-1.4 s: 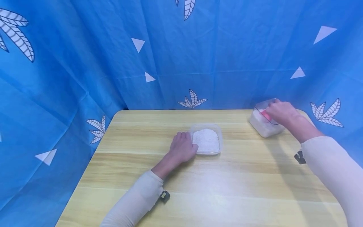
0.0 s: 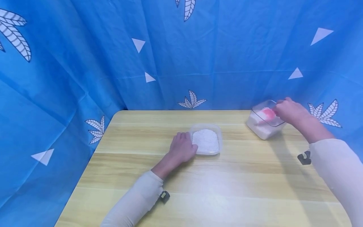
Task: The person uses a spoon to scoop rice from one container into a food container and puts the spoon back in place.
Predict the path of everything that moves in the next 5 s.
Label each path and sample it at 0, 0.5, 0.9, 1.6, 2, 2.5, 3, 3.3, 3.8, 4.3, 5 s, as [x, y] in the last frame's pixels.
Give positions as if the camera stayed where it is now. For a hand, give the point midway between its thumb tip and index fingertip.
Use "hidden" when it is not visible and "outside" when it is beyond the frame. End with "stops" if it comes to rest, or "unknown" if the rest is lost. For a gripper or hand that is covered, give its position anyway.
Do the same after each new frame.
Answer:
pink plastic scoop: [268, 114] [270, 114] [272, 113] [274, 112] [275, 109] [268, 109] [251, 115] [243, 118] [234, 120] [224, 123] [213, 128]
right hand: [277, 116] [279, 114] [281, 114] [285, 115] [286, 112] [278, 112] [260, 118] [253, 120] [242, 121] [233, 125] [225, 129]

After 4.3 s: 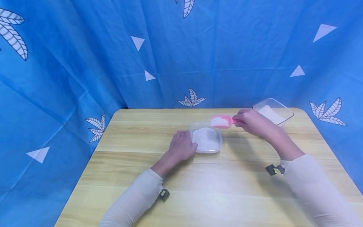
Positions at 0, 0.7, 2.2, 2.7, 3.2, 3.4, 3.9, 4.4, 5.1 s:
pink plastic scoop: [224, 122] [213, 126] [209, 132] [208, 131] [209, 130] [211, 129] [217, 127] [226, 125] [242, 119]
right hand: [233, 123] [224, 128] [218, 130] [218, 128] [221, 125] [224, 125] [233, 124] [240, 120] [256, 115]

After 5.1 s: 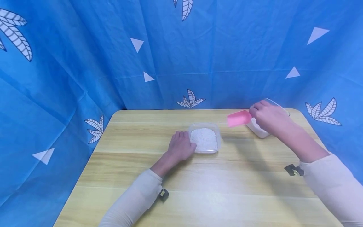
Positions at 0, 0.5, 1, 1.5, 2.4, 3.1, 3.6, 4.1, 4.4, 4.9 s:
pink plastic scoop: [240, 119] [254, 113] [263, 110] [268, 107] [277, 109] [276, 114] [271, 116] [265, 116] stops
right hand: [253, 115] [269, 112] [277, 110] [281, 108] [291, 108] [287, 110] [281, 115] [273, 117] [272, 120] [270, 120]

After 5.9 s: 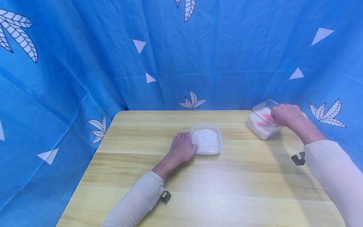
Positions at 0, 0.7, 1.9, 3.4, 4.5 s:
pink plastic scoop: [267, 119] [268, 116] [272, 115] [270, 113] [242, 120]
right hand: [275, 119] [277, 117] [281, 117] [282, 116] [252, 122]

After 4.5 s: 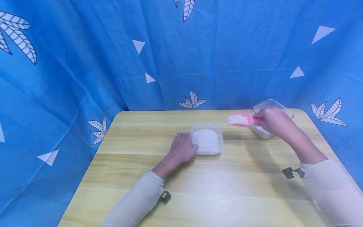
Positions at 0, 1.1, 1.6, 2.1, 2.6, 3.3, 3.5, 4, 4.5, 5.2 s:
pink plastic scoop: [242, 120] [230, 128] [229, 129] [229, 130] [229, 132] [228, 135] [228, 136] [229, 133] [237, 128] [247, 120]
right hand: [253, 122] [241, 129] [241, 130] [240, 131] [241, 132] [239, 134] [239, 134] [241, 130] [248, 126] [261, 120]

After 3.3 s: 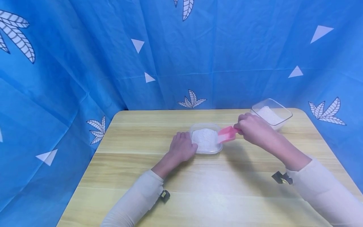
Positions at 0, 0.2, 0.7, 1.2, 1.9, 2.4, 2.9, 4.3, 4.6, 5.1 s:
pink plastic scoop: [227, 134] [228, 135] [229, 133] [236, 127] [247, 119] [254, 112] [262, 106] [275, 106] [275, 110] [271, 113]
right hand: [239, 133] [238, 133] [240, 130] [247, 126] [260, 119] [267, 113] [274, 106] [288, 106] [289, 109] [283, 112]

